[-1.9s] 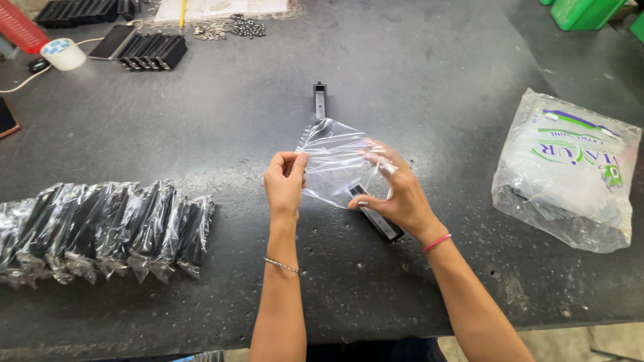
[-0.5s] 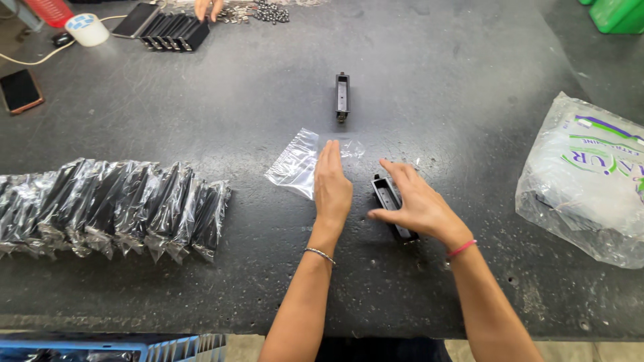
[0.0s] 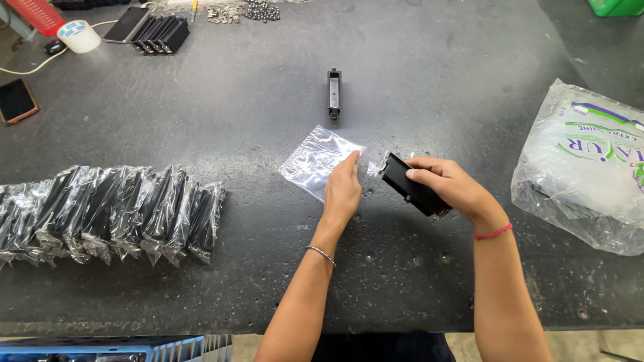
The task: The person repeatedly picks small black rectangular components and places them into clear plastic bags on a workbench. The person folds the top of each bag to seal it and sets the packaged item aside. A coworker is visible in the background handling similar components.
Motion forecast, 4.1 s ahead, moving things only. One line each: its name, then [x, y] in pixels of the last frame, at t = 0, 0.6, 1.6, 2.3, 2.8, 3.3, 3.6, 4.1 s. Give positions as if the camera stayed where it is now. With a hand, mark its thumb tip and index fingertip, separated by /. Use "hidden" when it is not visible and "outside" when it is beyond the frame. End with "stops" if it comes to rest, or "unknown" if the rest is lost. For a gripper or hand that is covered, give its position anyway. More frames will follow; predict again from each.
black rectangular component: [415, 186] [393, 188] [387, 174] [341, 172] [320, 169] [325, 166] [342, 197] [356, 205]
clear plastic bag: [322, 165] [339, 174] [351, 160] [326, 168] [316, 169] [320, 166] [350, 184] [361, 205]
left hand: [354, 166]/[355, 151] [368, 170]/[372, 152] [386, 166]/[391, 150] [367, 178]/[369, 153] [366, 175]/[366, 152] [372, 170]/[370, 147] [347, 163]/[333, 135] [361, 191]/[342, 173]
right hand: [411, 175]/[401, 171] [398, 189]/[388, 177] [398, 170]/[387, 166] [370, 182]/[370, 174] [358, 211]/[343, 194] [340, 198]/[352, 188] [367, 203]/[362, 194] [391, 187]/[386, 182]

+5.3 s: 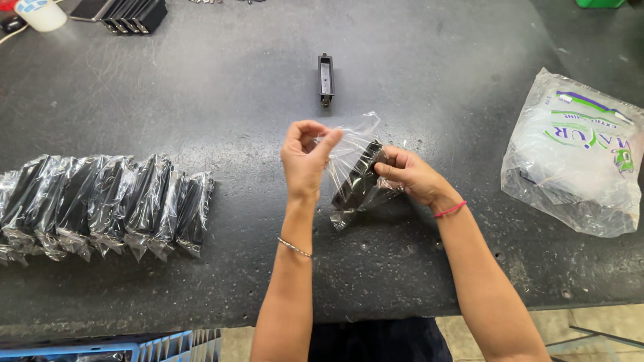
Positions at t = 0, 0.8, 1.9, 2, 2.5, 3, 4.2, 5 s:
black rectangular component: [358, 177] [359, 192] [371, 165] [372, 167] [362, 185] [365, 185] [365, 168] [373, 168]
clear plastic bag: [357, 171] [352, 186] [368, 158] [368, 160] [358, 178] [364, 182] [371, 161] [380, 166]
left hand: [339, 135]/[324, 132] [310, 129]/[308, 128] [350, 172]/[344, 140] [372, 180]/[358, 145] [350, 151]/[338, 150] [360, 162]/[358, 150] [373, 159]/[359, 135] [381, 162]/[375, 144]
right hand: [377, 167]/[368, 163] [369, 174]/[359, 169] [393, 149]/[379, 144] [391, 151]/[378, 143] [376, 167]/[364, 164] [379, 167]/[366, 159] [387, 150]/[394, 129] [397, 154]/[388, 142]

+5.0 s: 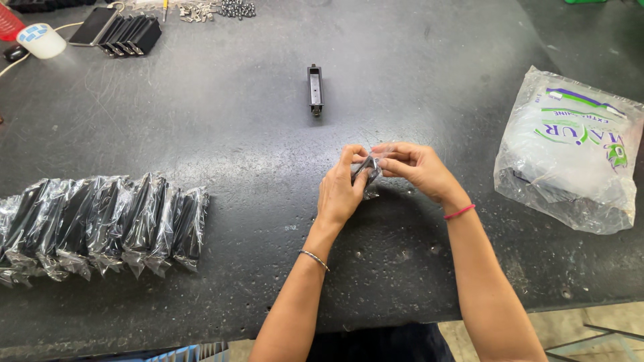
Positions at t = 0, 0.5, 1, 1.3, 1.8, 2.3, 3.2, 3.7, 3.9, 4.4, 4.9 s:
left hand: [367, 170]/[361, 153] [369, 171]/[370, 150] [369, 170]/[376, 154] [366, 169]/[372, 153] [371, 174]/[381, 155] [368, 175]/[372, 149] [371, 167]/[373, 153] [370, 170]/[373, 156] [372, 170]/[374, 157] [370, 170]/[372, 154] [380, 163]/[372, 154]

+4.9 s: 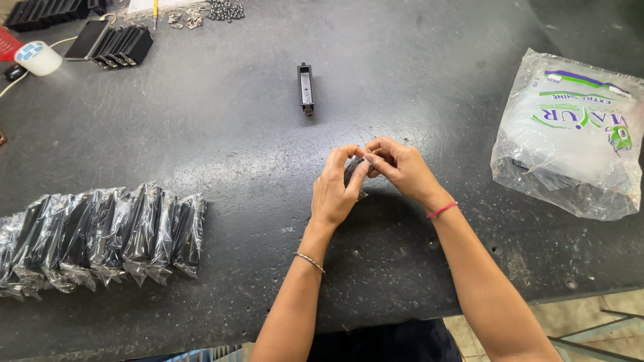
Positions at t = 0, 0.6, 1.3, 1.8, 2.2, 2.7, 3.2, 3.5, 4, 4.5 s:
black rectangular component: [351, 175] [354, 175] [356, 175] [357, 177] [356, 176] [359, 183] [333, 195] [271, 217] [278, 224] [169, 240]
clear plastic bag: [353, 174] [356, 173] [358, 174] [359, 176] [359, 174] [361, 179] [336, 187] [272, 212] [279, 221] [169, 237]
left hand: [367, 163]/[359, 153] [358, 169]/[354, 154] [360, 173]/[354, 155] [361, 170]/[359, 158] [360, 170]/[362, 166] [379, 188]/[364, 179] [323, 217]/[326, 193] [256, 236]/[252, 217] [280, 247]/[255, 227] [157, 258]/[145, 245]
right hand: [368, 157]/[365, 155] [368, 157]/[363, 156] [370, 157]/[364, 160] [370, 157]/[364, 160] [384, 167]/[369, 159] [382, 173]/[373, 166] [367, 184]/[357, 174] stops

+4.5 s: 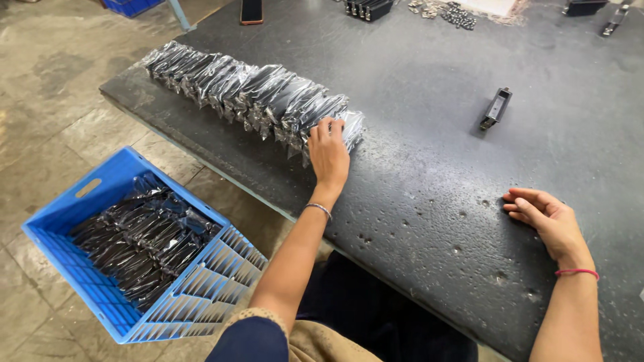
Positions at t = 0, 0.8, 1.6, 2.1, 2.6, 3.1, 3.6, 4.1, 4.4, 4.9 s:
clear plastic bag: [346, 134] [343, 147] stops
black rectangular component: [495, 109] [495, 109] [492, 180] [491, 198] stops
clear plastic bag: hidden hidden hidden hidden hidden hidden outside [553, 253] [483, 207] [471, 216]
left hand: [341, 138]/[343, 123] [487, 157]/[499, 117] [503, 220]/[511, 213] [475, 157]/[478, 149] [466, 160]/[469, 155] [467, 153]/[471, 149] [512, 165]/[512, 153] [505, 235]/[503, 232] [478, 146]/[481, 151] [485, 170]/[479, 164]
right hand: [520, 201]/[513, 192] [533, 190]/[523, 185] [540, 191]/[531, 185] [538, 187]/[530, 182] [548, 217]/[540, 211] outside outside [630, 202]/[617, 199] [558, 212]/[547, 213] [494, 155]/[497, 150]

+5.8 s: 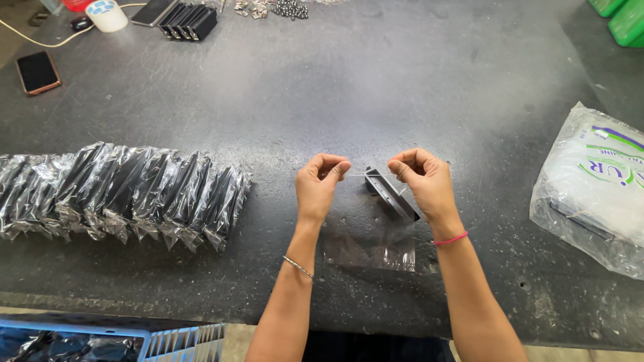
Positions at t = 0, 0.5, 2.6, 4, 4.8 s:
clear plastic bag: [370, 221] [367, 220] hidden [338, 226] [419, 146]
left hand: [349, 162]/[348, 161] [348, 159]/[350, 181] unknown
right hand: [391, 162]/[393, 163] [391, 158]/[391, 174] [399, 172]/[393, 178] [370, 187]/[353, 191] [405, 166]/[419, 139]

